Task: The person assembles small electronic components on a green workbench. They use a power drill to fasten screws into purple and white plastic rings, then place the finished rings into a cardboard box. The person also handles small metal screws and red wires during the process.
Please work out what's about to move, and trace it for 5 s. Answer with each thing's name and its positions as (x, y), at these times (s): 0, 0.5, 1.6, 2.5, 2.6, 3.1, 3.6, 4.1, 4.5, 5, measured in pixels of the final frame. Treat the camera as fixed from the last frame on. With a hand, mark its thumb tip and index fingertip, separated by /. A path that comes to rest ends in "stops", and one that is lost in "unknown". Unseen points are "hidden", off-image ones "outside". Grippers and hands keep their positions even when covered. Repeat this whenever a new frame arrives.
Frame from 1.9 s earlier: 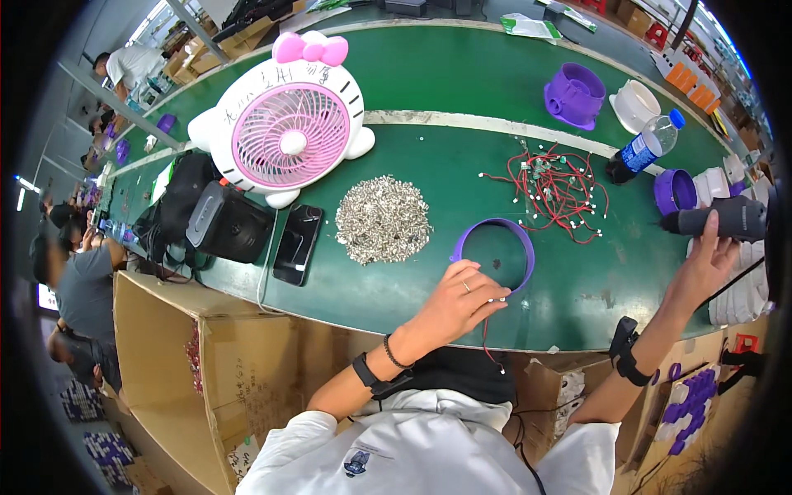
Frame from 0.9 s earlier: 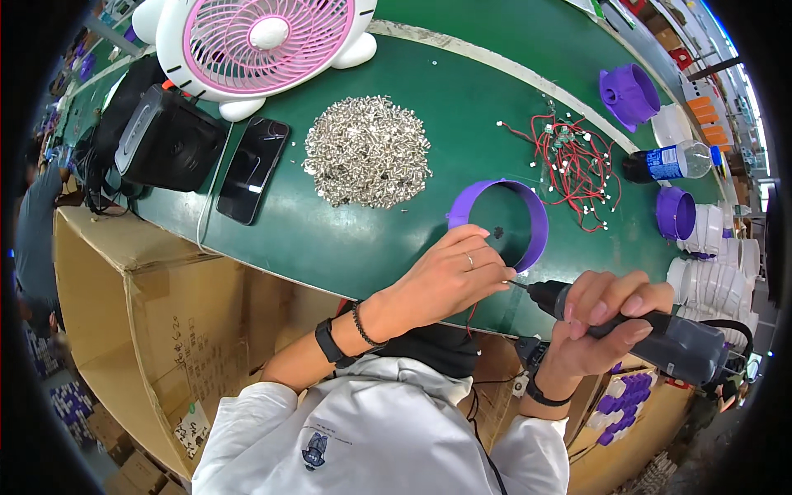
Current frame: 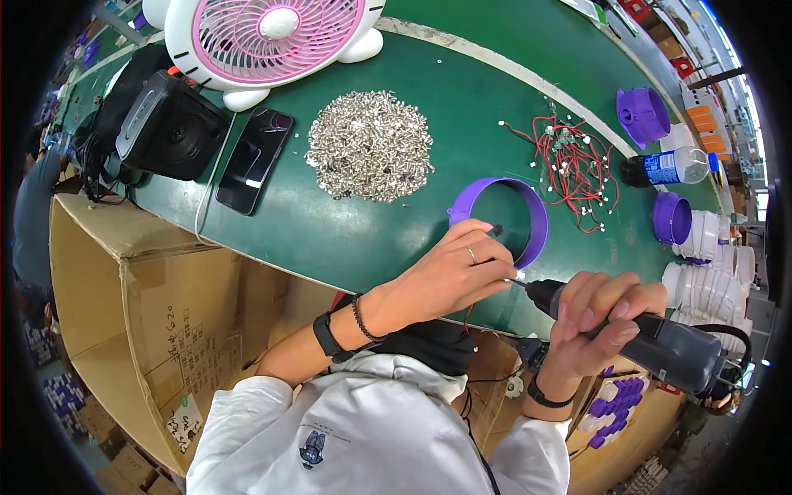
dark gray electric screwdriver: (634, 332) (633, 331) (623, 328) (704, 364) stops
purple plastic ring with wire: (499, 225) (497, 226) (498, 226) (509, 238) (509, 238) (516, 241) (525, 318) (623, 387) (635, 306) (635, 306)
white plastic fan blade: hidden hidden hidden outside outside outside outside (438, 2) (525, 197) (540, 408)
left hand: (503, 292)/(509, 278) (463, 276)/(465, 239) (487, 289)/(493, 269) (424, 192)/(432, 150) (469, 272)/(491, 236) (465, 285)/(497, 280) (562, 102)/(557, 83) (414, 8)/(416, 3) (449, 168)/(454, 160) (506, 405)/(521, 396)
right hand: (632, 346)/(625, 309) (633, 342)/(623, 295) (596, 332)/(602, 294) (568, 291)/(591, 272) (537, 291)/(576, 264) (500, 281)/(523, 272) (505, 353)/(527, 347) (592, 408)/(598, 410) (622, 346)/(636, 347) (592, 470)/(596, 468)

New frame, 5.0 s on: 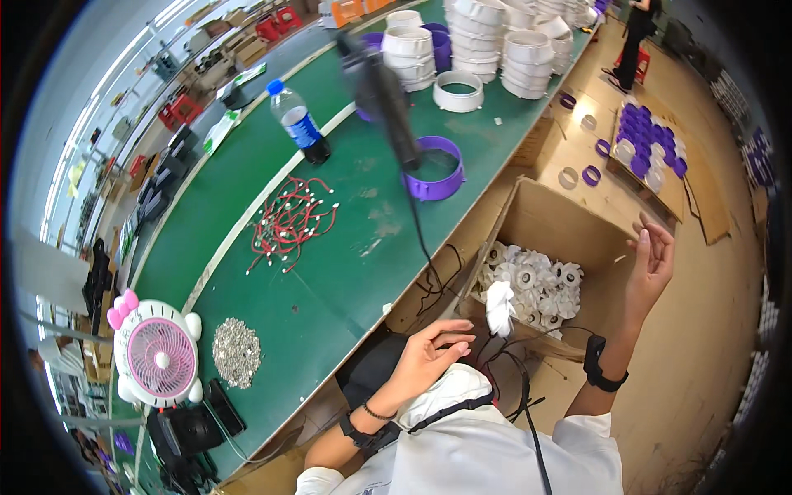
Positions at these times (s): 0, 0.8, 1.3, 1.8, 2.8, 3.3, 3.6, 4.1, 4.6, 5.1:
left hand: (465, 347)/(469, 327) (341, 383)/(330, 369) (278, 383)/(272, 384) (277, 386)/(278, 393) (277, 393)/(275, 389) (252, 400)/(252, 395) (273, 396)/(276, 394) (274, 394)/(268, 388) (258, 397)/(246, 392) (253, 399)/(237, 397)
right hand: (644, 233)/(645, 224) (476, 309)/(479, 304) (349, 314)/(350, 304) (382, 268)/(381, 265) (372, 276)/(377, 274) (368, 275)/(369, 274) stops

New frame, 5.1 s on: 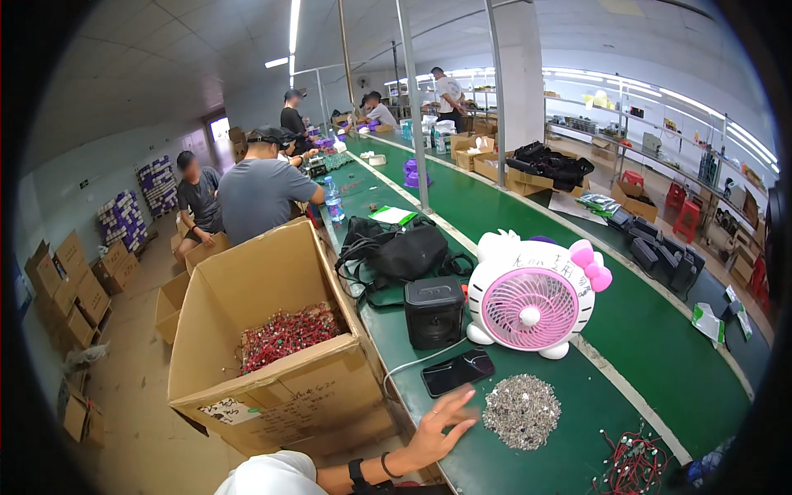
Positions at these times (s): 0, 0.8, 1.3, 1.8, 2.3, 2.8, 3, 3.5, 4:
purple plastic ring with wire: (542, 240) (542, 240) (542, 240) (542, 240) (542, 240) (542, 240) (635, 293) (712, 392) outside
left hand: (471, 419)/(476, 400) (472, 426)/(478, 416) (469, 425)/(472, 421) (460, 423)/(470, 419) (520, 433)/(531, 427) (608, 329)/(610, 301) (596, 320)/(598, 286) (630, 405)/(621, 382) outside

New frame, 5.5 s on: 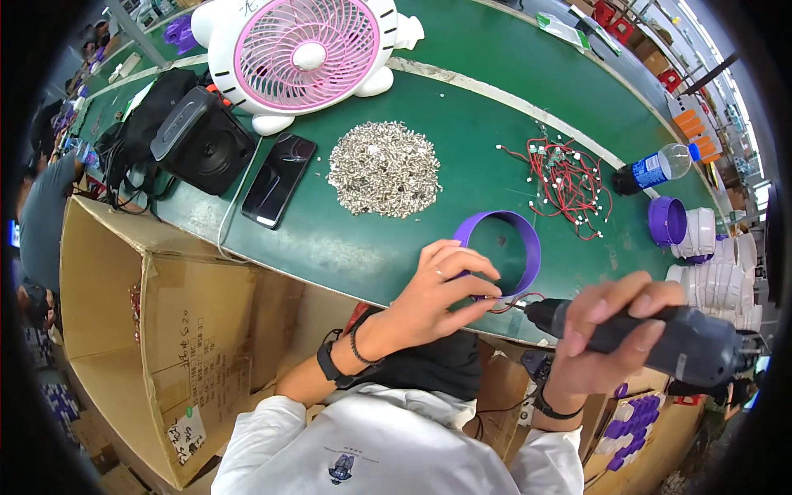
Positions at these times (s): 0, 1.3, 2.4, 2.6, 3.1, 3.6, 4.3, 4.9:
dark gray electric screwdriver: (643, 334) (631, 337) (614, 318) (615, 316) (634, 329) (685, 256) stops
purple plastic ring with wire: (497, 257) (497, 260) (496, 255) (496, 254) (496, 257) (503, 259) (550, 292) (611, 432)
white plastic fan blade: (407, 32) (407, 32) (407, 32) (407, 32) (407, 32) (407, 32) (407, 32) (548, 88)
left hand: (487, 300)/(495, 294) (487, 316)/(492, 295) (491, 311)/(497, 293) (491, 310)/(497, 292) (489, 310)/(496, 293) (443, 227)/(461, 175) (520, 297)/(530, 282) (535, 106)/(529, 82)
right hand: (656, 342)/(637, 299) (662, 352)/(641, 317) (605, 302)/(600, 284) (595, 299)/(597, 281) (644, 320)/(630, 294) (577, 288)/(611, 268) (521, 327)/(538, 318) (584, 447)/(600, 437)

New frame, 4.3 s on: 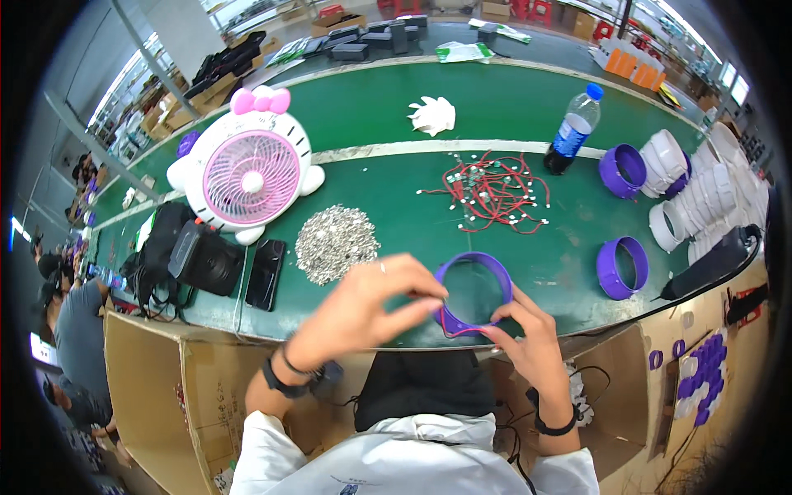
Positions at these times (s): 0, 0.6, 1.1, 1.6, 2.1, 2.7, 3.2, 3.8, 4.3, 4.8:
purple plastic ring with wire: (473, 293) (644, 398) (628, 263) stops
white plastic fan blade: (432, 116) (453, 119) (423, 112) (548, 327) hidden hidden hidden hidden hidden hidden
left hand: (435, 307)/(439, 292) (453, 137)/(440, 118) (423, 117)/(410, 111) (540, 426)/(537, 355) (498, 382)/(501, 380) (351, 294)/(355, 300) (383, 305)/(385, 302) (365, 305)/(363, 260) (393, 299)/(399, 286) (390, 302)/(398, 289)
right hand: (487, 333)/(500, 320) (625, 423)/(641, 406) (628, 293)/(645, 281) (681, 438)/(684, 429) (655, 449)/(648, 443) (441, 329)/(446, 319) (458, 289)/(461, 286) stops

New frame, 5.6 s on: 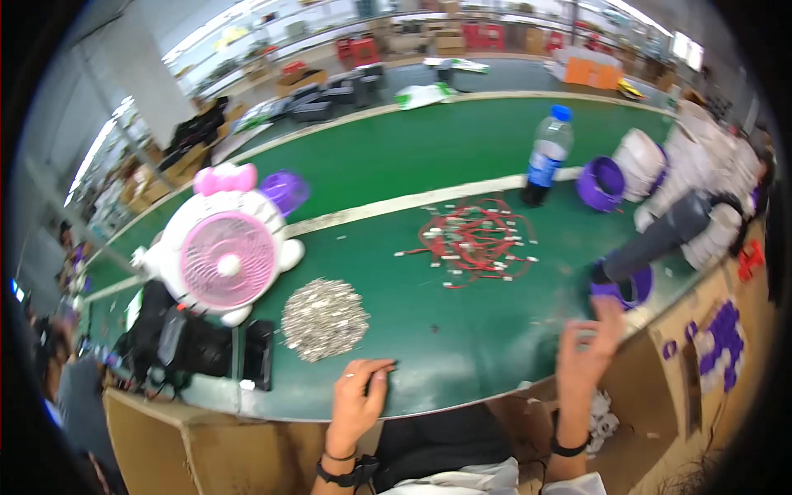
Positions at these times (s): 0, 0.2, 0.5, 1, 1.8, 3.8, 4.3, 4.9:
purple plastic ring with wire: (618, 290) (618, 290) (618, 290) (618, 290) (618, 290) (618, 290) (621, 285) (437, 235)
purple plastic ring with wire: (629, 283) (629, 283) (632, 287) (495, 395) (310, 153) (363, 148) (381, 146) (381, 146)
right hand: (575, 325)/(598, 298) (620, 313)/(639, 295) (629, 320)/(638, 304) (530, 407)/(539, 399) (325, 161)/(319, 155) (376, 155)/(370, 136) (604, 293)/(615, 279) (465, 263)/(477, 256)

